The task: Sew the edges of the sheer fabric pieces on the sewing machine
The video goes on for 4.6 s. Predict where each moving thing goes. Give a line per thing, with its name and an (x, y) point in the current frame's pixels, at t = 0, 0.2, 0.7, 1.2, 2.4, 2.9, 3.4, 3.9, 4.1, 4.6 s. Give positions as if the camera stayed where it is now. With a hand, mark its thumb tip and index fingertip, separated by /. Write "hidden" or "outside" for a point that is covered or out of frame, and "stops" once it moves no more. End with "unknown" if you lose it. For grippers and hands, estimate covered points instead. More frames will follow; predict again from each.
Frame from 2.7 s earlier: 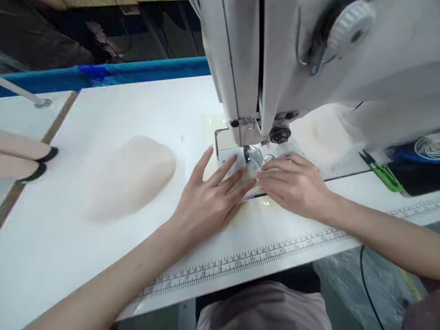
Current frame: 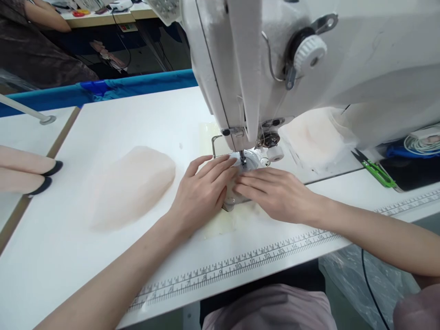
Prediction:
sheer fabric piece: (239, 179) (238, 179) (246, 177) (246, 174) (244, 174) (242, 173) (241, 170) (240, 167) (241, 173) (228, 200)
left hand: (226, 181)/(243, 171) (222, 179)/(242, 170) (233, 187)/(251, 173) (235, 187)/(248, 175) (234, 187)/(246, 174) (233, 181)/(243, 168) (232, 178)/(244, 164) (232, 175)/(242, 160) (239, 181)/(244, 166) (224, 187)/(235, 183)
right hand: (255, 186)/(242, 191) (260, 186)/(244, 185) (255, 172)/(252, 163) (254, 172)/(250, 161) (263, 177)/(253, 181) (264, 172)/(249, 175) (262, 170)/(249, 172) (261, 171)/(247, 165) (258, 176)/(250, 172) (250, 211)/(240, 193)

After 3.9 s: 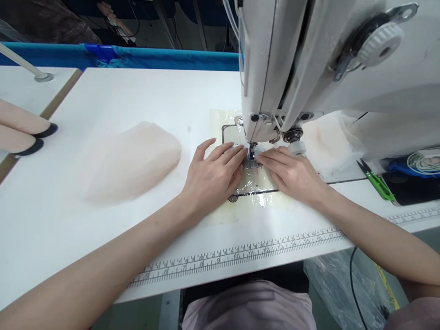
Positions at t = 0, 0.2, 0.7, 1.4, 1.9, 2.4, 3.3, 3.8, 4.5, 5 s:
sheer fabric piece: (252, 158) (253, 164) (246, 186) (245, 286) hidden (82, 155) (125, 162) (106, 167) hidden hidden
sheer fabric piece: hidden hidden hidden hidden hidden hidden hidden hidden (323, 141) (346, 156)
left hand: (241, 166)/(252, 152) (247, 173)/(254, 158) (240, 174)/(249, 172) (240, 307)/(240, 299) (175, 265)/(172, 255) (50, 114)/(68, 114) (138, 186)/(113, 133) unknown
right hand: (270, 166)/(256, 159) (266, 170)/(258, 165) (260, 201)/(250, 183) (269, 213)/(256, 217) (216, 265)/(161, 283) (126, 159)/(71, 90) (182, 158)/(160, 138) (242, 191)/(226, 190) (342, 134)/(342, 129) (364, 181)/(368, 190)

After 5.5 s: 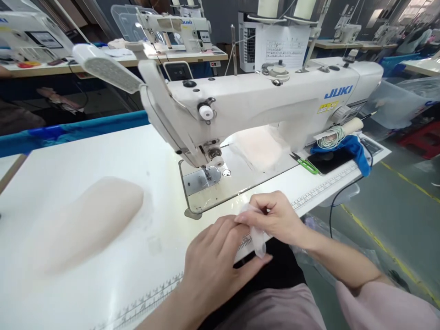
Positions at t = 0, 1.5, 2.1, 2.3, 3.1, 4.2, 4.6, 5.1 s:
sheer fabric piece: (253, 231) (200, 256) (211, 217) (211, 216) (207, 219) (212, 234) (218, 213) (217, 205)
left hand: (260, 248)/(249, 234) (192, 229)/(191, 236) (199, 195)/(203, 197) (200, 196)/(204, 197) (200, 197)/(204, 199) (207, 207)/(209, 214) (204, 204)/(208, 195) (211, 203)/(211, 189)
right hand: (233, 221)/(262, 223) (196, 226)/(205, 226) (206, 193)/(209, 191) (208, 193)/(208, 191) (208, 196)/(205, 193) (210, 204)/(214, 206) (212, 188)/(214, 191) (218, 184)/(214, 184)

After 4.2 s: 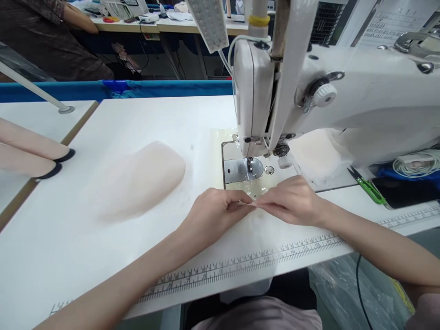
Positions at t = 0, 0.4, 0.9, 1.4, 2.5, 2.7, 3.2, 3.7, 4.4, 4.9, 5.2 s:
sheer fabric piece: (253, 237) (258, 211) (258, 203) (257, 197) (258, 193) (260, 190) (257, 193) (255, 173) (255, 194) (254, 186) (254, 180)
left hand: (251, 203)/(249, 210) (246, 198)/(252, 190) (253, 199)/(255, 183) (253, 196)/(256, 180) (253, 192)/(256, 176) (252, 195)/(253, 182) (235, 203)/(245, 210) (254, 180)/(243, 188) (247, 210)/(256, 200) (247, 199)/(255, 189) (245, 187)/(253, 178)
right hand: (257, 203)/(260, 205) (254, 182)/(255, 185) (263, 179)/(257, 177) (262, 178)/(259, 174) (264, 174)/(259, 169) (269, 182)/(264, 179) (271, 195)/(269, 197) (269, 171)/(265, 178) (269, 195)/(268, 203) (267, 187)/(261, 192) (265, 177)/(258, 181)

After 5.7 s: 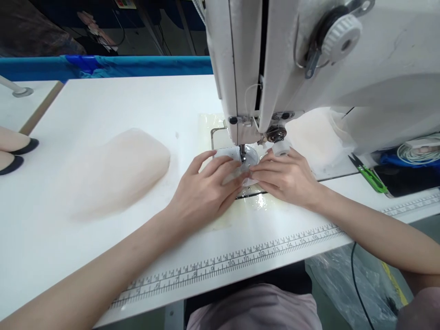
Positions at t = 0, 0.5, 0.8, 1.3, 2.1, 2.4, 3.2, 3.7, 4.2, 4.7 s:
left hand: (240, 184)/(247, 177) (238, 190)/(251, 178) (239, 181)/(249, 171) (237, 180)/(248, 174) (235, 174)/(245, 165) (235, 173)/(244, 164) (237, 178)/(242, 168) (248, 194)/(251, 168) (250, 194)/(250, 169) (251, 204)/(252, 173)
right hand: (256, 173)/(254, 178) (255, 176)/(254, 181) (258, 167)/(251, 174) (259, 165)/(251, 170) (255, 162)/(250, 163) (256, 162)/(252, 163) (262, 173)/(252, 176) (254, 172)/(250, 163) (254, 173)/(251, 163) (256, 175)/(248, 168)

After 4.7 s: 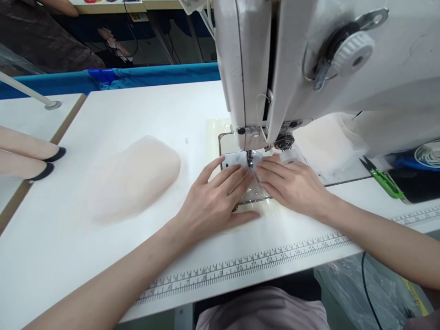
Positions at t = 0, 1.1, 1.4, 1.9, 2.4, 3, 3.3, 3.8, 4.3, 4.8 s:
sheer fabric piece: (254, 179) (254, 184) (254, 181) (253, 178) (251, 176) (251, 173) (250, 168) (250, 165) (249, 167) (244, 193)
left hand: (258, 210)/(259, 178) (247, 197)/(255, 182) (247, 194)/(254, 179) (244, 191)/(254, 178) (246, 195)/(256, 183) (248, 194)/(254, 178) (248, 189)/(252, 173) (248, 181)/(252, 162) (251, 190)/(247, 172) (239, 186)/(233, 188)
right hand: (263, 180)/(255, 173) (269, 187)/(267, 198) (269, 186)/(266, 194) (267, 182)/(259, 186) (264, 184)/(257, 186) (260, 183)/(256, 179) (258, 181)/(255, 175) (259, 177)/(257, 168) (267, 173)/(260, 167) (255, 194)/(257, 183)

